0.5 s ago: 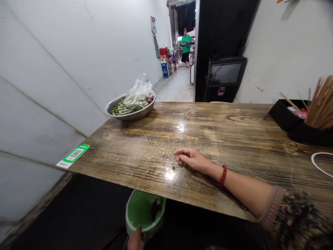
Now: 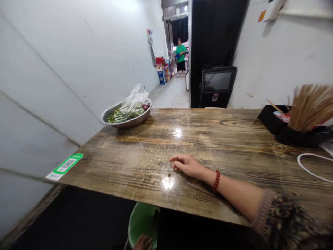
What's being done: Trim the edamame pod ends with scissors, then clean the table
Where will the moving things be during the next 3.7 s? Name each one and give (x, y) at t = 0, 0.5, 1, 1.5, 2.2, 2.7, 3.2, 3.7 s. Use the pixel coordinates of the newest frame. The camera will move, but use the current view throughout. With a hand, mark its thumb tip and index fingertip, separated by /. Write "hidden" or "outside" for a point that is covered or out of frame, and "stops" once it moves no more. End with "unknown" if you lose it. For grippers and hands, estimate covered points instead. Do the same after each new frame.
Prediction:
right hand: (175, 166)/(169, 164) (178, 159)/(172, 156) (201, 170)/(196, 165) (205, 144)/(201, 148) (208, 143)/(210, 156) (205, 137)/(197, 137) (203, 140)/(197, 136) (203, 142)/(198, 138)

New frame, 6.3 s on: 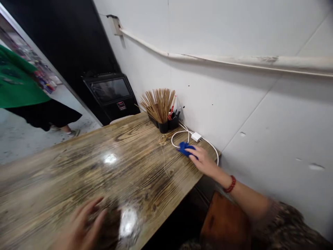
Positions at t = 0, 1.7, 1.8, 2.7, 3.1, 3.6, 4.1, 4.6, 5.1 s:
blue cleaning cloth: (186, 149) (117, 126) (63, 173) outside hidden hidden (32, 237) hidden hidden
right hand: (189, 156)/(184, 151) (126, 141)/(121, 140) (102, 171)/(91, 171) (53, 165)/(40, 170) outside outside (105, 188)/(101, 181) unknown

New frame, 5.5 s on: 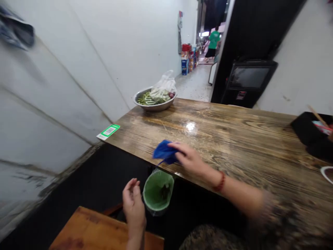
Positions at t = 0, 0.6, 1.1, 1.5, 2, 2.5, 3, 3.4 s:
blue cleaning cloth: (166, 152) (150, 159) (160, 143) (207, 122) (177, 122) (169, 112) (206, 120) (286, 136)
metal bowl of edamame with plastic bag: (155, 99) (155, 99) (155, 99) (155, 99) (155, 99) (154, 102) (179, 114) (236, 130)
left hand: (135, 186)/(134, 180) (142, 160)/(140, 155) (152, 149)/(149, 142) (151, 148)/(150, 143) (151, 154)/(149, 148) unknown
right hand: (177, 156)/(168, 148) (158, 155)/(150, 155) (168, 151)/(162, 148) (214, 124)/(207, 119) (182, 119)/(178, 118) (165, 100)/(166, 102) (201, 109)/(201, 115) (272, 123)/(277, 132)

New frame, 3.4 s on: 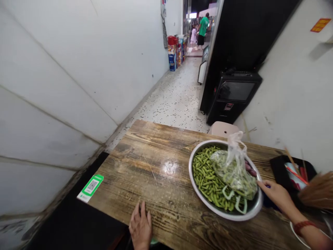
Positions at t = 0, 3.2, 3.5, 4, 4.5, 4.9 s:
blue cleaning cloth: (268, 199) (129, 198) (163, 242) outside (236, 247) outside
metal bowl of edamame with plastic bag: (225, 179) (261, 212) stops
left hand: (147, 212)/(143, 204) (143, 230)/(137, 222) outside (148, 249)/(144, 240) (168, 229)/(163, 219) outside/(155, 249)
right hand: (257, 181)/(261, 187) (135, 208)/(131, 208) (170, 232)/(160, 240) outside outside outside

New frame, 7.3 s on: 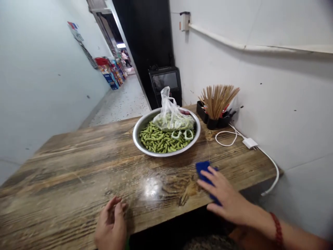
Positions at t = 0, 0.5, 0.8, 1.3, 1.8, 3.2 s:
blue cleaning cloth: (208, 178) (98, 203) (122, 157) (125, 198) (113, 194) (102, 220)
left hand: (122, 203)/(117, 197) (101, 221)/(94, 212) (97, 224)/(93, 214) (75, 235)/(87, 217) outside/(90, 207) (78, 222)/(98, 202)
right hand: (209, 201)/(200, 179) (105, 226)/(95, 220) (119, 167)/(111, 162) (125, 181)/(114, 186) (114, 195)/(101, 186) (86, 227)/(87, 195)

